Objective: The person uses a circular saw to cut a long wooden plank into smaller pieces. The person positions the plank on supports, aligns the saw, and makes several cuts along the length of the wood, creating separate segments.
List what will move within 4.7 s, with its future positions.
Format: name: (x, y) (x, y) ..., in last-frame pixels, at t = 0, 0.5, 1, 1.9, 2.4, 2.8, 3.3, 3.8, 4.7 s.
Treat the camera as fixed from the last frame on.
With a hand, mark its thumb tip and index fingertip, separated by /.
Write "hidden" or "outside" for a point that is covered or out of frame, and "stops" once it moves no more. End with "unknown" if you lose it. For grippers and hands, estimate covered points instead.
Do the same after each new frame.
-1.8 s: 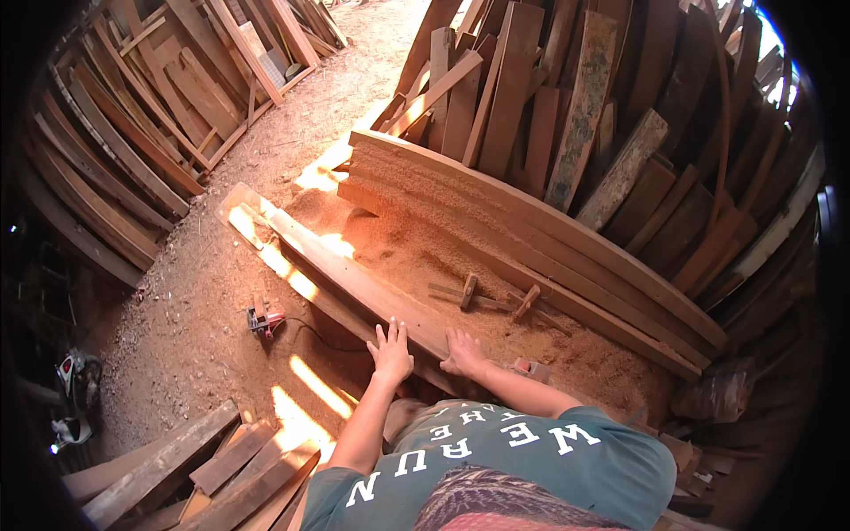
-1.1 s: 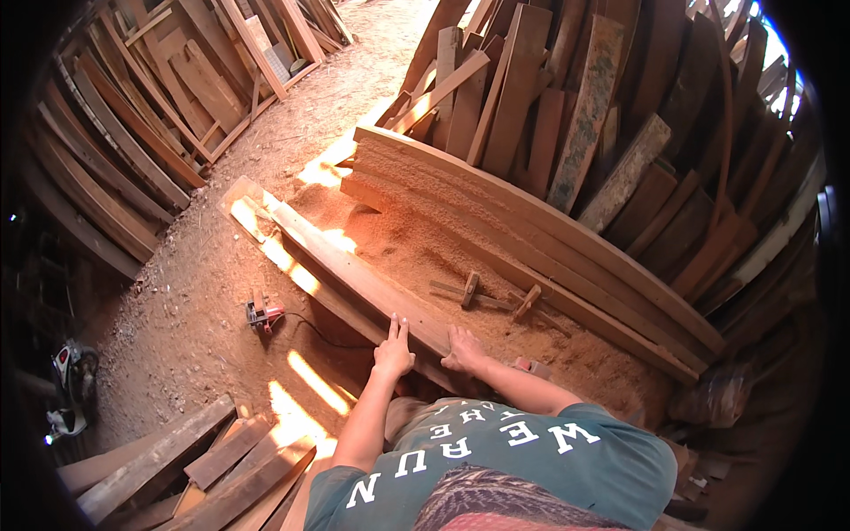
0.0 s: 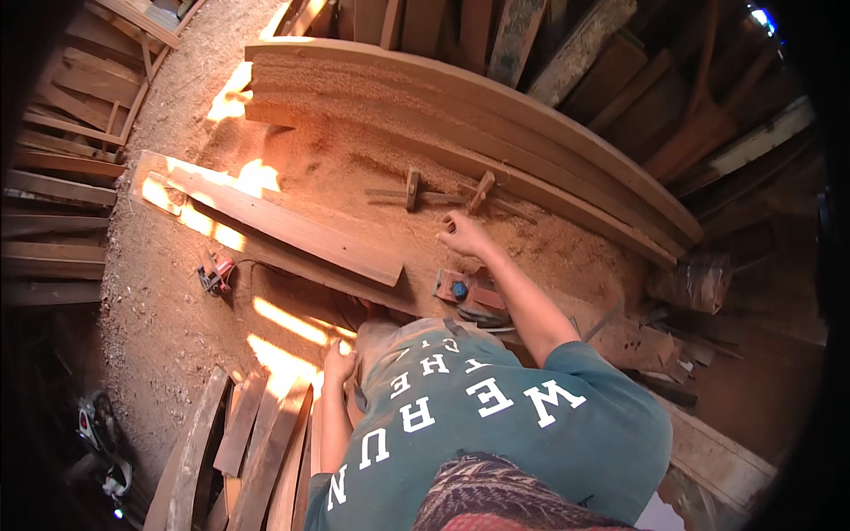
long planed wooden plank: (290, 226) (290, 226) (290, 226) (290, 226) (282, 225) (286, 222) (299, 228) (298, 230) (259, 211)
wooden marking gauge: (481, 192) (483, 203) (465, 202) (406, 253) (381, 248) (323, 217) (387, 249) (407, 259) (243, 181)
left hand: (354, 351)/(337, 337) (341, 374)/(330, 369) (341, 340)/(329, 330) (382, 275)/(388, 275) (305, 238)/(295, 246) (295, 238)/(301, 244) (299, 241)/(305, 244) (260, 233)/(244, 219) (279, 221)/(259, 228)
right hand: (437, 236)/(446, 221) (458, 233)/(469, 223) (466, 211)/(473, 201) (410, 274)/(401, 234) (376, 272)/(382, 236) (316, 247)/(331, 212) (378, 279)/(387, 237) (400, 291)/(405, 247) (230, 207)/(239, 173)

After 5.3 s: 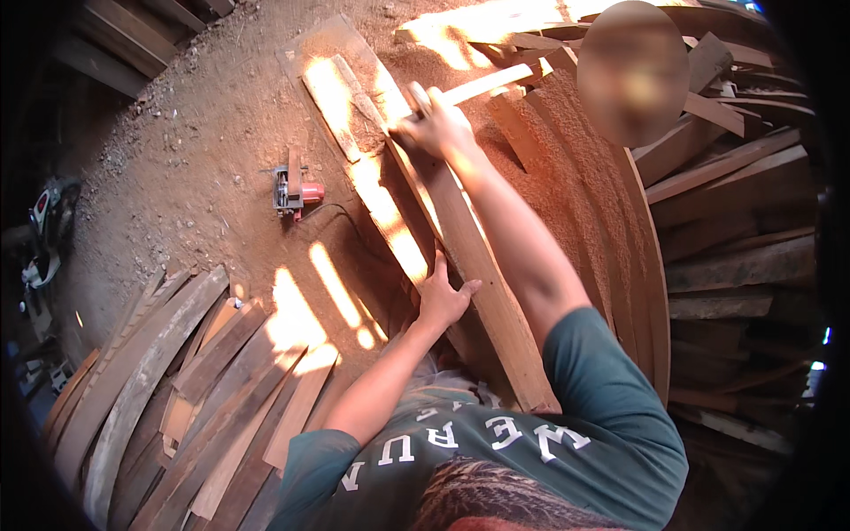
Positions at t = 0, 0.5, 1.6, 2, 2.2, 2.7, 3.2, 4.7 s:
long planed wooden plank: (465, 246) (475, 263) (478, 347) (468, 297) (473, 278) (482, 282) (494, 301) (484, 294)
wooden marking gauge: (420, 104) (550, 334) (490, 392) (528, 378) (558, 374) (586, 371) (603, 375) (546, 367)
left hand: (477, 282)/(437, 252) (452, 276)/(419, 246) (437, 381)/(453, 369) (409, 380)/(376, 369) (359, 358)/(330, 335) (466, 294)/(482, 244) (470, 294)/(490, 272) (471, 307)/(503, 297)
right hand: (390, 136)/(426, 100) (521, 351)/(556, 318) (467, 417)/(496, 379) (510, 395)/(537, 366) (542, 389)/(569, 364) (570, 383)/(597, 363) (588, 384)/(611, 369) (529, 382)/(554, 352)

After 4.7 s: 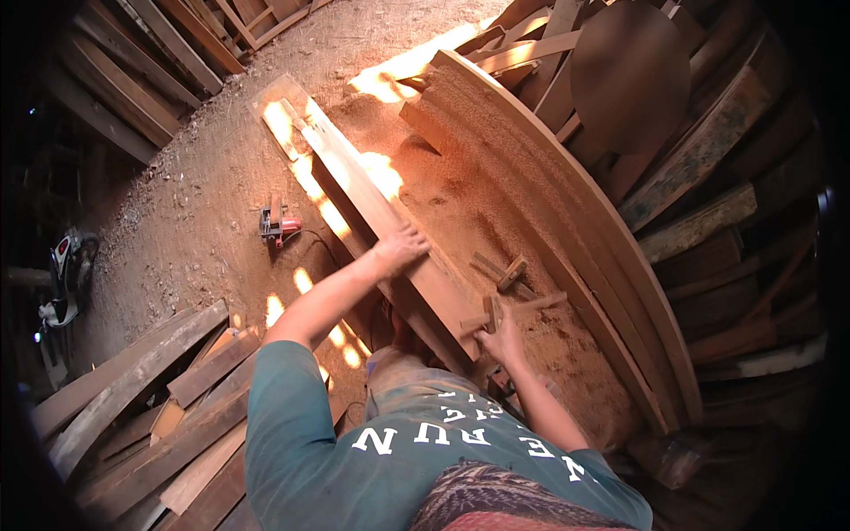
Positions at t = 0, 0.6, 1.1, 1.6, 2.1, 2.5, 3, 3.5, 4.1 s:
long planed wooden plank: (388, 228) (389, 232) (391, 233) (399, 244) (392, 247) (397, 237) (398, 230) (397, 232) (387, 227)
wooden marking gauge: (491, 316) (461, 290) (426, 244) (456, 284) (488, 328) (349, 134) (363, 157) (376, 177) (432, 247)
left hand: (397, 262)/(423, 246) (396, 239)/(377, 248) (395, 235)/(381, 243) (394, 235)/(379, 247) (353, 209)/(350, 225) (380, 240)/(365, 221) (390, 234)/(357, 220) (391, 238)/(367, 227) (369, 242)/(353, 220)
right hand: (475, 333)/(497, 301) (449, 314)/(468, 280) (410, 271)/(435, 245) (439, 313)/(464, 281) (468, 348)/(489, 311) (325, 150)/(348, 130) (331, 164)/(353, 143) (344, 182)/(369, 158) (409, 261)/(430, 233)

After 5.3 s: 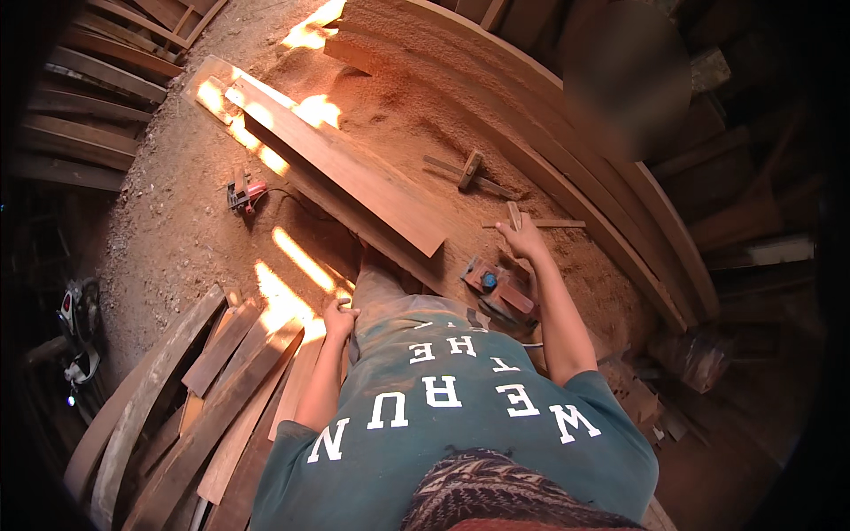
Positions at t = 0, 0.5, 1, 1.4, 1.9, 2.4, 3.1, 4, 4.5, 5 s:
long planed wooden plank: (348, 173) (351, 160) (338, 164) (320, 183) (337, 159) (332, 176) (312, 172) (342, 203) stops
wooden marking gauge: (515, 218) (499, 206) stops
electric planer with blue knob: (502, 292) (502, 292) (502, 292) (502, 292) (502, 292) (502, 292) (502, 292) (500, 291) (550, 344) (594, 448)
left hand: (357, 312)/(348, 301) (353, 306)/(344, 296) (374, 290)/(374, 286) (357, 290)/(355, 287) (388, 291)/(377, 284) (438, 304)/(429, 291) (372, 311)/(361, 301) (394, 297)/(386, 286) (426, 316)/(422, 295) (491, 380)/(503, 350)
right hand: (498, 227)/(518, 214) (429, 257)/(446, 210) (408, 267)/(423, 234) (375, 293)/(384, 272) (362, 272)/(392, 234) (423, 274)/(435, 228) (428, 243)/(440, 193) (512, 294)/(513, 282) (547, 313)/(554, 292) (464, 312)/(449, 316)

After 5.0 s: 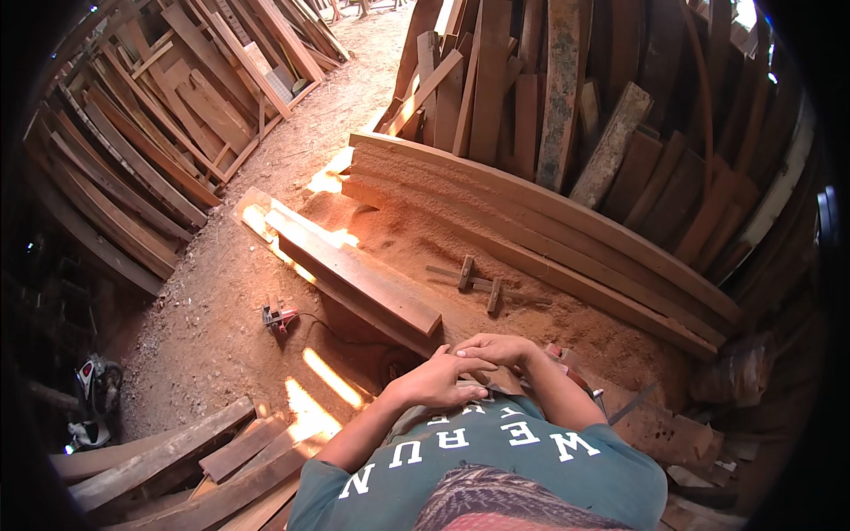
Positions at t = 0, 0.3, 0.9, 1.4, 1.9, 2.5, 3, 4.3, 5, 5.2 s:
left hand: (485, 395)/(494, 373) (479, 394)/(486, 382) (465, 421)/(482, 402) (462, 421)/(484, 398) (458, 427)/(483, 400) (449, 437)/(486, 390) (346, 351)/(344, 304) (416, 403)/(411, 399) (378, 423)/(367, 425) (340, 419)/(336, 424)
right hand: (458, 353)/(448, 364) (444, 356)/(440, 367) (436, 361)/(434, 380) (437, 365)/(433, 380) (435, 371)/(428, 382) (435, 389)/(422, 383) (475, 338)/(479, 347) (456, 355)/(453, 354) (441, 364)/(439, 362) (449, 361)/(448, 360)

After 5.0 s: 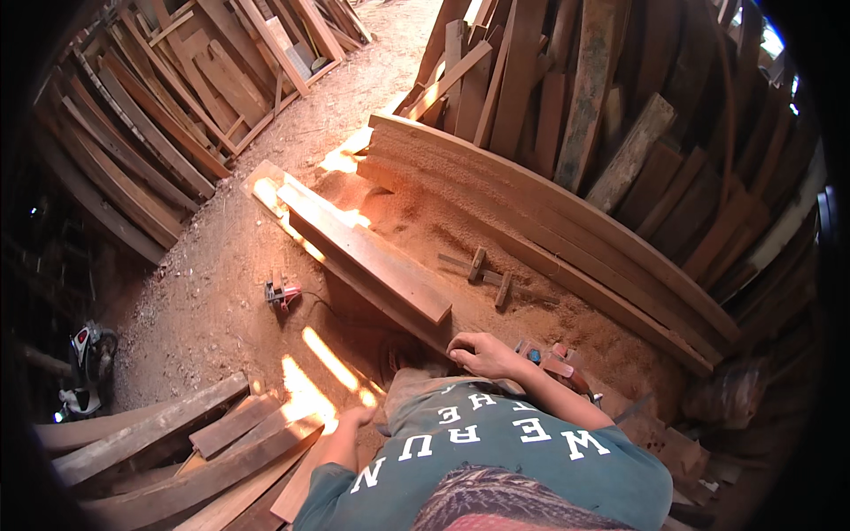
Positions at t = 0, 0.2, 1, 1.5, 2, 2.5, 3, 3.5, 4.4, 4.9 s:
red circular saw: (282, 295) (282, 295) (282, 295) (282, 295) (282, 295) (282, 295) (296, 292) (276, 287) (329, 356) (361, 379)
left hand: (378, 408)/(366, 408) (340, 400)/(335, 405) (409, 398)/(406, 396) (401, 394)/(398, 393) (361, 393)/(355, 389) (329, 373)/(323, 377) (304, 370)/(300, 374) (309, 373)/(310, 377) (317, 382)/(343, 372) (365, 391)/(366, 398)
right hand: (454, 354)/(452, 352) (462, 352)/(460, 350) (441, 353)/(439, 351) (433, 353)/(432, 352) (386, 347)/(389, 347) (332, 337)/(337, 336) (317, 316)/(315, 315) (287, 301)/(289, 294) (337, 400)/(324, 387) (401, 385)/(387, 349)

